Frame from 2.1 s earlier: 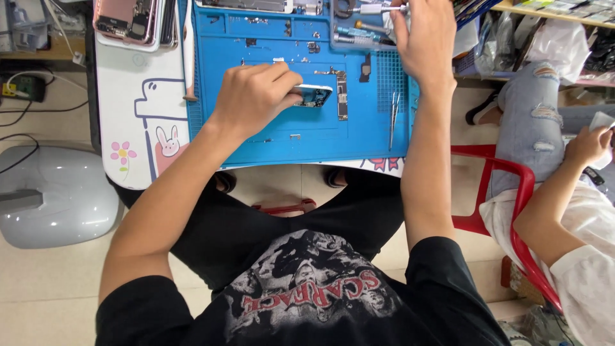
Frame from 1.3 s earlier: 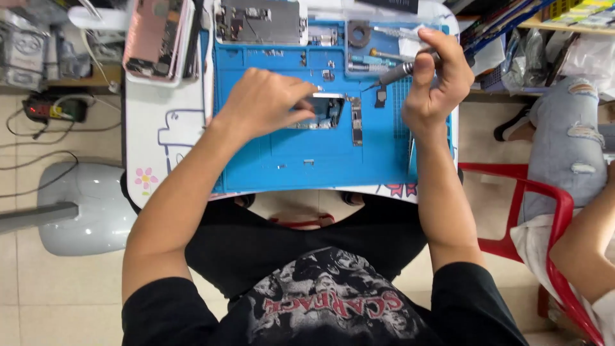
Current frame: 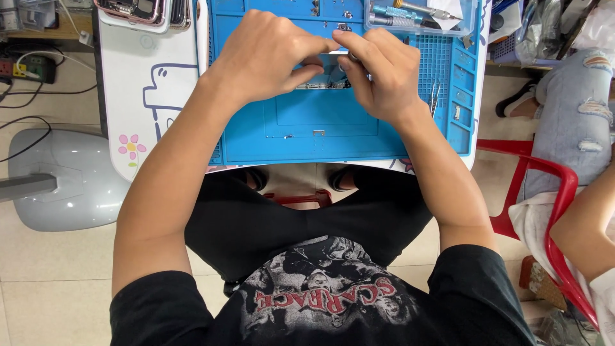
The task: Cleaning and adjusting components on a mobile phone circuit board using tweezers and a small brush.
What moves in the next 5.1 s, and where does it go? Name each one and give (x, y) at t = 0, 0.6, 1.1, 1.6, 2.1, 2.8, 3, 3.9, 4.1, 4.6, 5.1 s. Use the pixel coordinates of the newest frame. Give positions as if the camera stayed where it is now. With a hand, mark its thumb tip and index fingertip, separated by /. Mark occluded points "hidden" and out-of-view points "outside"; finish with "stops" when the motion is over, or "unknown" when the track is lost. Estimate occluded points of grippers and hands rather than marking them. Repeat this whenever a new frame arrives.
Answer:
gray precision screwdriver: (344, 65) (342, 65) (341, 65) (341, 65) (336, 61) (343, 62) (336, 64) (337, 65) (337, 64) (350, 62) (371, 64)
left hand: (320, 63)/(324, 56) (318, 61)/(327, 55) (318, 61)/(327, 55) (318, 64)/(327, 54) (317, 61)/(310, 65) (316, 63)/(319, 63) (314, 63)/(322, 61) (318, 65)/(320, 60) (320, 65)/(322, 59) (320, 67)/(326, 57) (320, 67)/(327, 54)
right hand: (343, 57)/(337, 36) (345, 53)/(337, 33) (344, 56)/(338, 33) (345, 55)/(337, 34) (328, 54)/(330, 35) (331, 56)/(330, 31) (342, 49)/(329, 29) (349, 51)/(334, 30) (340, 50)/(334, 29) (357, 51)/(344, 29) (384, 49)/(369, 35)

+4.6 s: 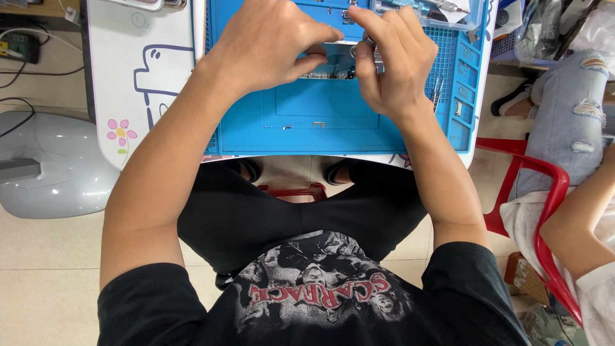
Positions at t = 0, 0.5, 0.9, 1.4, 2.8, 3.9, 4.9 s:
gray precision screwdriver: (357, 50) (379, 54) (360, 54) (359, 53) (350, 56) (358, 53) (364, 55)
right hand: (365, 39)/(353, 14) (393, 37)/(379, 22) (370, 38)/(355, 26) (368, 37)/(354, 26) (350, 41)/(343, 18) (363, 38)/(351, 16) (369, 42)/(361, 12)

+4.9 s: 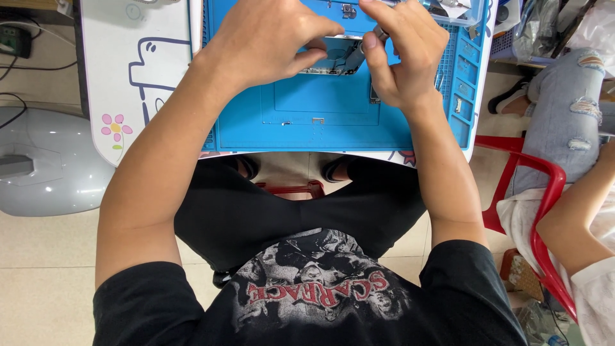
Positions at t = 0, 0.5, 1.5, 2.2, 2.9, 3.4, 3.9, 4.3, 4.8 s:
curved metal tweezers: hidden hidden (434, 106) (434, 106) (424, 106) (381, 86) (370, 90) stops
left hand: (323, 50)/(333, 32) (323, 51)/(331, 36) (322, 44)/(325, 41) (323, 41)/(324, 40) (319, 45)/(319, 42) (317, 42)/(307, 46) (318, 44)/(308, 45) (316, 43)/(310, 43) (316, 43)/(306, 46)
right hand: (370, 35)/(362, 5) (360, 36)/(351, 14) outside/(493, 9) outside (441, 102)/(428, 94) (369, 87)/(373, 83) (355, 80)/(354, 82) stops

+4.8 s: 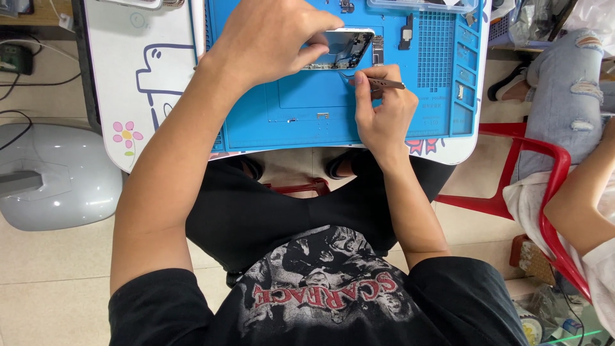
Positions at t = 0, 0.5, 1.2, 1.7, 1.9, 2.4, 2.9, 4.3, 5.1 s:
curved metal tweezers: (375, 82) (469, 69) (473, 60) (444, 85) (376, 92) (364, 80) stops
left hand: (319, 40)/(310, 43) (322, 39)/(318, 41) (324, 37)/(322, 38) (324, 41)/(322, 38) (323, 38)/(317, 40) (323, 37)/(322, 36) (323, 40)/(321, 37) (324, 40)/(318, 39) (323, 40)/(314, 42)
right hand: (360, 74)/(358, 77) (458, 54)/(453, 60) (464, 47)/(461, 52) (427, 73)/(428, 74) (362, 82)/(364, 87) (349, 71)/(351, 75) stops

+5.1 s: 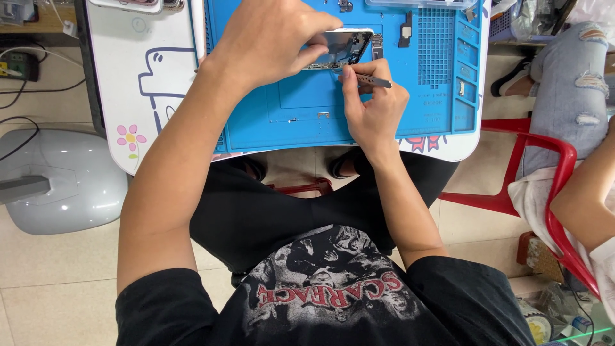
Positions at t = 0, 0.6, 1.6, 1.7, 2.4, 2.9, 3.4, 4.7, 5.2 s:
white phone housing: (334, 49) (334, 49) (336, 48) (336, 48) (335, 49) (335, 48) (334, 49) (346, 57) (347, 56)
curved metal tweezers: (363, 78) (368, 82) (471, 73) (471, 72) (401, 55) (403, 56) (397, 57) hidden outside
small black flex cable: hidden hidden hidden hidden (352, 57) (353, 57) (346, 61) hidden (227, 22)
left hand: (321, 41)/(313, 43) (321, 40)/(316, 40) (322, 39)/(325, 35) (323, 38)/(322, 38) (325, 40)/(326, 34) (323, 41)/(320, 38) (323, 41)/(317, 39) (305, 43)/(309, 55) (307, 46)/(321, 44)
right hand: (347, 68)/(350, 72) (352, 72)/(355, 77) (462, 57)/(461, 64) (461, 57)/(461, 66) (383, 50)/(383, 49) (387, 49)/(385, 52) (381, 50)/(380, 53) unknown

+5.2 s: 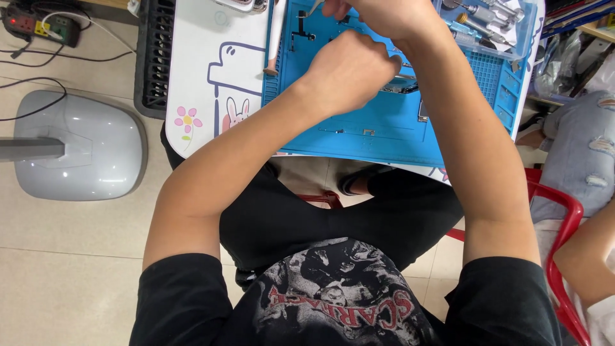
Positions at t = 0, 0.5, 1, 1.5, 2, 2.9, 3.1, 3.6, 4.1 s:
curved metal tweezers: (317, 5) (383, 62) (444, 115) (429, 107) (429, 109) (528, 102) hidden hidden hidden
left hand: (364, 67)/(378, 68) (369, 65)/(372, 71) (376, 71)/(373, 66) (374, 75)/(372, 68) (376, 75)/(373, 67) (370, 73)/(365, 75) (356, 66)/(360, 78) (364, 66)/(368, 77) (364, 65)/(367, 76)

